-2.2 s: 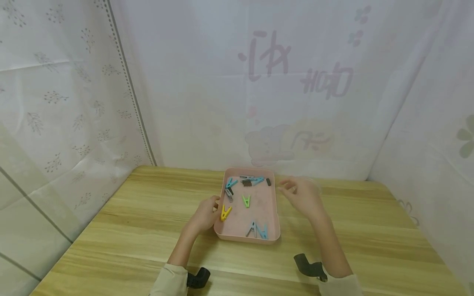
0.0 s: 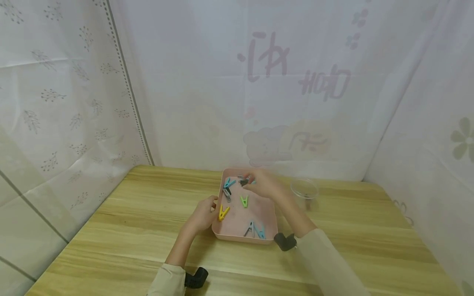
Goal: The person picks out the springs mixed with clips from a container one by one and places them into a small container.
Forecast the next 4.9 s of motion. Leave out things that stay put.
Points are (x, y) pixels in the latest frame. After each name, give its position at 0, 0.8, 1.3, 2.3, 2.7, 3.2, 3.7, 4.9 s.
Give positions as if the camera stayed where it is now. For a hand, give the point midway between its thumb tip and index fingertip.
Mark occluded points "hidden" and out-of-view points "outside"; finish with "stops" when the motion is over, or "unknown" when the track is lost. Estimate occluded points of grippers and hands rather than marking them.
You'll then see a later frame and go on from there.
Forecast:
right hand: (252, 184) (242, 187) (240, 189) (238, 191) (239, 190) (237, 192) (238, 192) (240, 189)

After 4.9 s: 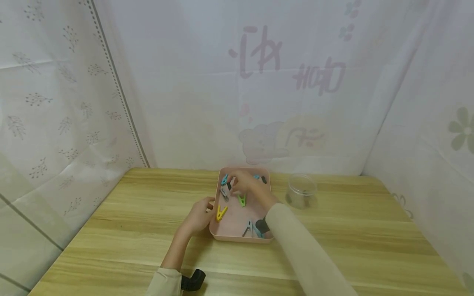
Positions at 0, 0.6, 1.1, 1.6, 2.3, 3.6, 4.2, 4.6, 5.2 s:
small black spring: (229, 187) (230, 183) (231, 182) (232, 181) (234, 182) (241, 183) (246, 184) (251, 184) (256, 181)
right hand: (237, 188) (238, 185) (239, 183) (240, 183) (242, 183) (249, 183) (255, 184) (259, 185) (265, 181)

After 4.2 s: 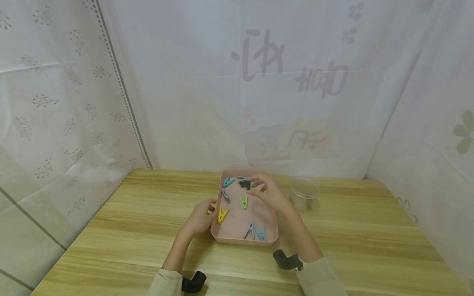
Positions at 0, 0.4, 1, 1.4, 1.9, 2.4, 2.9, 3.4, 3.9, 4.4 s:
small black spring: (248, 186) (253, 186) (257, 183) (262, 181) (268, 177) (273, 176) (282, 174) (288, 174) (296, 173) (301, 174)
right hand: (257, 186) (261, 187) (266, 183) (270, 181) (276, 179) (282, 177) (291, 175) (297, 174) (305, 174) (310, 175)

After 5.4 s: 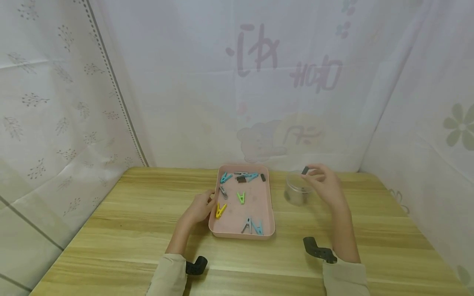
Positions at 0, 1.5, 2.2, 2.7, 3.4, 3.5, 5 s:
small black spring: (305, 170) (305, 176) (301, 178) (298, 185) hidden hidden hidden
right hand: (314, 170) (314, 178) (311, 179) (309, 178) (313, 174) (312, 173) (298, 174)

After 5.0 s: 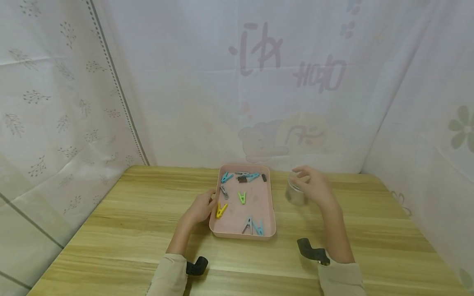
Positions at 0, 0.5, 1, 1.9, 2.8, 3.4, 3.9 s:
right hand: (300, 174) (296, 175) (292, 176) (286, 174) (280, 173) (274, 174) (272, 175)

